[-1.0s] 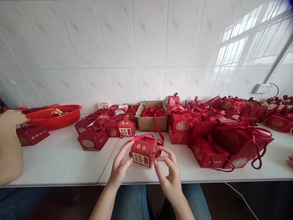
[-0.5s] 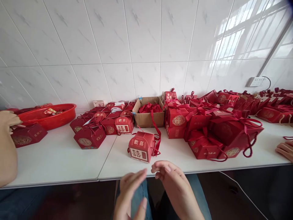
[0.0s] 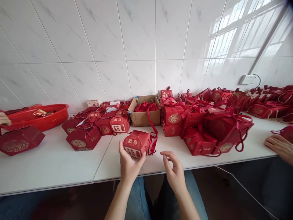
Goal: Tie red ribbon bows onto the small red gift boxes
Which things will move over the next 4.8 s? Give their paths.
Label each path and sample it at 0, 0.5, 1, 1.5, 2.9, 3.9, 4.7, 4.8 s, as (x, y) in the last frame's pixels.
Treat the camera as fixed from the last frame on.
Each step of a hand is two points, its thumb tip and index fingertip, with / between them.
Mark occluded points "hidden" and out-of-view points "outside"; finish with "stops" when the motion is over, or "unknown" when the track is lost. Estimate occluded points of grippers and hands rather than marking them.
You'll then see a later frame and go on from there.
small red gift box with rope handles: (136, 145) (125, 159) (127, 157) (136, 154) (136, 156) (134, 153) (134, 156) (133, 156)
red satin ribbon: (155, 133) (155, 135) (155, 153) (177, 192) (151, 162) (145, 136) (141, 149) (141, 149)
left hand: (144, 153)/(119, 141) (121, 168)/(109, 150) (123, 168)/(112, 150) (127, 164)/(125, 148) (137, 141)/(140, 143) (125, 143)/(125, 142) (121, 143)/(120, 141) (121, 143)/(120, 141)
right hand: (165, 156)/(159, 155) (156, 154)/(151, 152) (161, 183)/(157, 186) (177, 188)/(175, 195) (140, 140)/(146, 137) (174, 105)/(169, 112) (132, 137)/(134, 143) (132, 138)/(134, 143)

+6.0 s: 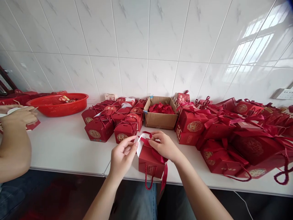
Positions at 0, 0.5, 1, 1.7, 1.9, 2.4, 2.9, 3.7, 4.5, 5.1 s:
small red gift box with rope handles: (151, 159) (151, 160) (153, 159) (170, 161) stops
red satin ribbon: (158, 153) (154, 146) (153, 145) (153, 143) (153, 144) (155, 143) (155, 144) (155, 145) (156, 122) (160, 121)
left hand: (138, 144)/(137, 138) (138, 141)/(133, 137) (130, 136)/(127, 139) (122, 149)/(121, 159) (134, 156)/(129, 173) (130, 134)/(130, 131) (132, 124)/(128, 123) (141, 103)/(141, 111) (159, 99)/(160, 103) (166, 97)/(164, 101)
right hand: (149, 140)/(152, 147) (146, 139)/(147, 145) (159, 134)/(157, 135) (167, 168)/(167, 165) (167, 170)/(167, 173) (187, 158)/(182, 164) (196, 128)/(188, 137) (187, 114)/(193, 101) (193, 100)/(191, 102) (194, 101)/(191, 106)

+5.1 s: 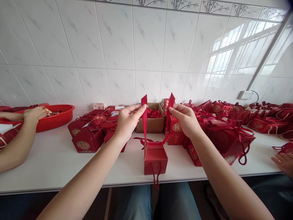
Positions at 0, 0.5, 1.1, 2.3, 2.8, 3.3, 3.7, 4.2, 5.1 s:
red satin ribbon: (145, 125) (145, 125) (146, 125) (155, 115) (156, 115) (156, 117) (155, 117) (155, 119) (155, 148)
left hand: (148, 106)/(147, 109) (148, 105)/(147, 109) (148, 105)/(148, 107) (164, 107)/(158, 104) (165, 110)/(159, 111) (156, 114)/(157, 119) (155, 114)/(156, 121) (144, 124)/(145, 118) (113, 160)/(115, 161)
right hand: (170, 107)/(169, 111) (169, 107)/(168, 110) (168, 108)/(168, 111) (160, 109)/(156, 110) (162, 107)/(162, 112) (163, 115)/(161, 118) (162, 116)/(160, 119) (170, 118)/(170, 125) (196, 149)/(196, 150)

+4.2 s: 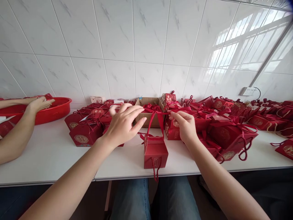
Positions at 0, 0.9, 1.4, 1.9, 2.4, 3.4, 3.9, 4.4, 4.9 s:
red satin ribbon: (156, 114) (155, 143) (155, 143) (155, 144) (154, 145) (157, 145) (157, 142) (159, 137) (154, 140)
left hand: (144, 118)/(145, 112) (112, 155)/(114, 156) (145, 142)/(143, 136) (149, 145)/(144, 141) (149, 146)/(137, 150) (152, 148)/(156, 139) (156, 146)/(158, 143) (157, 135)/(158, 138) (148, 141)/(144, 145)
right hand: (171, 113)/(172, 120) (196, 144)/(196, 146) (164, 141)/(165, 145) (162, 141)/(168, 148) (165, 140)/(172, 145) (169, 138)/(174, 151) (173, 134)/(175, 140) (160, 139)/(157, 138) (156, 141)/(154, 143)

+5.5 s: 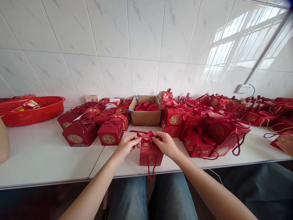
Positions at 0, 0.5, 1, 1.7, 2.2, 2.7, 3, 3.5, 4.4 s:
small red gift box with rope handles: (151, 152) (151, 152) (151, 152) (151, 152) (151, 152) (151, 152) (151, 153) (152, 156) (151, 158)
red satin ribbon: (149, 136) (150, 134) (152, 136) (152, 136) (151, 138) (152, 137) (153, 137) (154, 139) (155, 141)
left hand: (143, 138)/(138, 144) (156, 122)/(159, 122) (149, 138)/(148, 139) (151, 140)/(151, 140) (146, 139)/(150, 140) (146, 137)/(150, 139) (148, 137)/(151, 139) (152, 142)/(152, 140) (150, 143)/(153, 142)
right hand: (151, 137)/(150, 141) (150, 141)/(150, 146) (152, 138)/(151, 142) (152, 137)/(154, 136) (153, 141)/(151, 139) (153, 140)/(152, 141) (153, 140)/(153, 145) (155, 139)/(154, 143) (159, 139)/(157, 134)

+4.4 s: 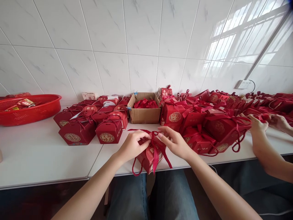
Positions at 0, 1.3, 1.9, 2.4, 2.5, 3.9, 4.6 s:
right hand: (158, 137)/(156, 131) (157, 145)/(147, 147) (157, 144)/(148, 147) (159, 144)/(148, 148) (159, 144)/(148, 147) (160, 136)/(160, 134) (156, 136)/(160, 142)

